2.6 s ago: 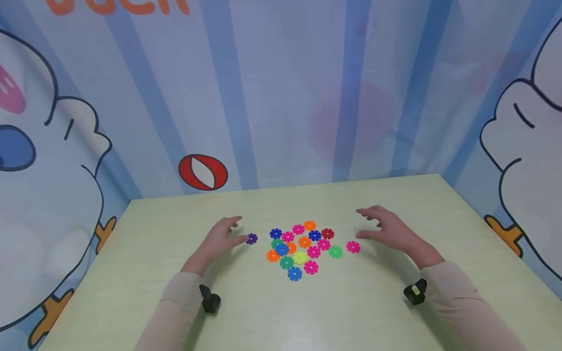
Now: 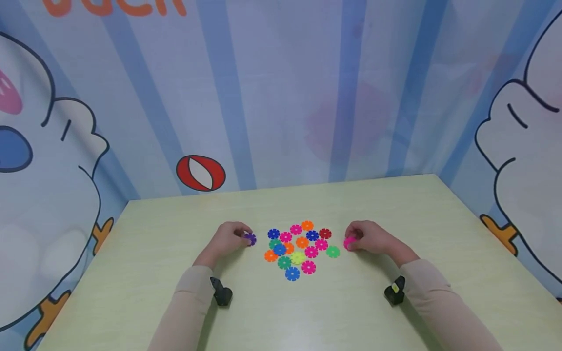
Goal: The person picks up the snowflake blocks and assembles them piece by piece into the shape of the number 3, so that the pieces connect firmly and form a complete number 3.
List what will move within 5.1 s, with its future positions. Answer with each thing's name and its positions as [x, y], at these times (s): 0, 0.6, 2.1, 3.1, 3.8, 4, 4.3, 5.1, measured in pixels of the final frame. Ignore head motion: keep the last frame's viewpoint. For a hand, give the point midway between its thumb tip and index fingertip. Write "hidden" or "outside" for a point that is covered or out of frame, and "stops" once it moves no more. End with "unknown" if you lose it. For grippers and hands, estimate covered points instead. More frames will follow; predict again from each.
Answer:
purple snowflake block: [250, 239] [260, 234] [297, 240] [298, 242] [298, 244] stops
pink snowflake block: [350, 242] [333, 235] [312, 233] [311, 236] [309, 238] stops
left hand: [254, 232] [262, 226] [294, 231] [295, 233] stops
right hand: [342, 237] [328, 229] [307, 230] [306, 234] [305, 237] stops

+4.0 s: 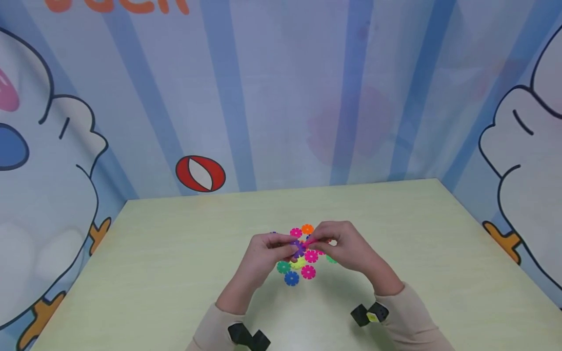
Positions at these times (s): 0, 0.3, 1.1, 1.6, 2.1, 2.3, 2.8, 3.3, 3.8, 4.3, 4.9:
purple snowflake block: [298, 250] [298, 250] [298, 252] [301, 257] [296, 267] [294, 269] [291, 266] stops
pink snowflake block: [308, 244] [308, 244] [307, 245] [310, 249] [305, 256] [305, 257] [299, 253] stops
left hand: [296, 237] [296, 239] [296, 240] [299, 242] [306, 248] [306, 250] [301, 246] stops
right hand: [304, 242] [304, 244] [304, 246] [306, 246] [301, 253] [301, 254] [316, 239] [326, 244] [328, 247] stops

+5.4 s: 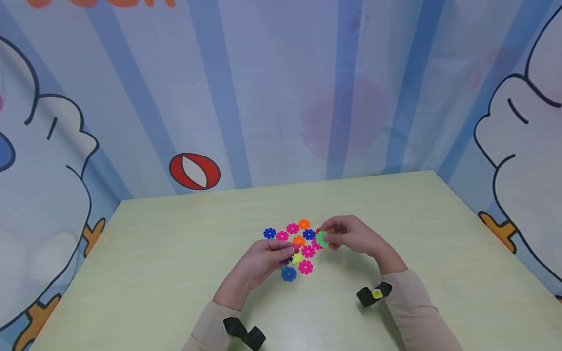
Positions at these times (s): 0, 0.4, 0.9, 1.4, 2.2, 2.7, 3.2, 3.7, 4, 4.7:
purple snowflake block: [286, 259] [289, 259] [289, 260] [288, 259] [290, 262] [293, 271] [289, 277] [285, 276] [279, 270] [275, 267]
pink snowflake block: [293, 249] [296, 248] [296, 250] [297, 251] [300, 254] [301, 262] [297, 269] [292, 265] [285, 259] [281, 256]
light green snowflake block: [322, 239] [312, 240] [309, 244] [308, 246] [309, 249] [309, 254] [305, 259] [300, 255] [292, 250] [287, 246]
left hand: [294, 242] [294, 243] [295, 245] [296, 245] [300, 248] [302, 250] [301, 252] [296, 250] [289, 244] [284, 243]
right hand: [318, 231] [309, 232] [305, 236] [303, 237] [304, 241] [303, 244] [298, 249] [300, 241] [308, 233] [314, 234]

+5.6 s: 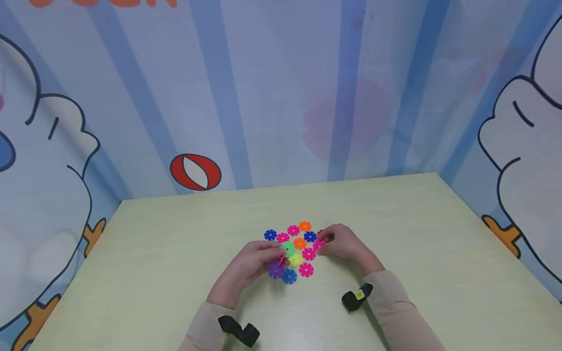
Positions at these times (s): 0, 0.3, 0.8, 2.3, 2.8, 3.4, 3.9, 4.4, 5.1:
purple snowflake block: [276, 270] [275, 270] [277, 268] [282, 270] [283, 271] [283, 270] [284, 271] [288, 273] [285, 287]
pink snowflake block: [282, 259] [282, 259] [282, 258] [286, 259] [287, 260] [286, 259] [288, 259] [290, 261] [286, 275]
light green snowflake block: [288, 250] [288, 249] [288, 248] [291, 246] [292, 246] [292, 247] [292, 247] [294, 249] [287, 262]
pink snowflake block: [320, 245] [321, 243] [317, 236] [302, 241] [302, 241] [300, 241] [300, 241] [301, 242] [295, 250]
left hand: [285, 244] [285, 244] [285, 243] [289, 241] [290, 242] [289, 242] [289, 243] [292, 243] [297, 245]
right hand: [315, 240] [316, 239] [315, 230] [299, 236] [300, 237] [299, 237] [298, 238] [299, 238] [293, 245]

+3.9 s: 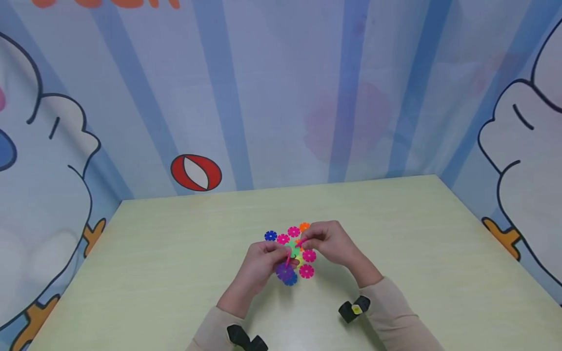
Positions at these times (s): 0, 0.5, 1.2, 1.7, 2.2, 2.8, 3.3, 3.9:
purple snowflake block: [284, 272] [289, 274] [286, 288] [280, 287] [280, 287] [285, 288] stops
pink snowflake block: [288, 260] [291, 263] [287, 276] stops
light green snowflake block: [292, 248] [295, 250] [288, 263] [282, 263] [279, 262] [281, 265] stops
pink snowflake block: [300, 242] [301, 243] [295, 251] [292, 253] stops
right hand: [298, 239] [299, 239] [294, 246] [299, 243] [303, 247] stops

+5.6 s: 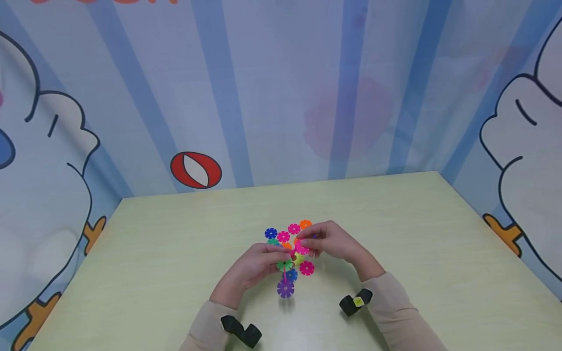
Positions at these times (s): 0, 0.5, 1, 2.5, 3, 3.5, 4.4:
purple snowflake block: [285, 289] [285, 291] [285, 287] [295, 300] [293, 294] stops
pink snowflake block: [284, 276] [284, 278] [284, 275] [291, 288] [287, 283] stops
light green snowflake block: [284, 264] [284, 266] [284, 264] [285, 276] [281, 272] stops
pink snowflake block: [301, 246] [298, 246] [297, 245] [292, 255] [288, 250] stops
right hand: [297, 237] [296, 237] [296, 237] [290, 243] [300, 248] [302, 255] [304, 257]

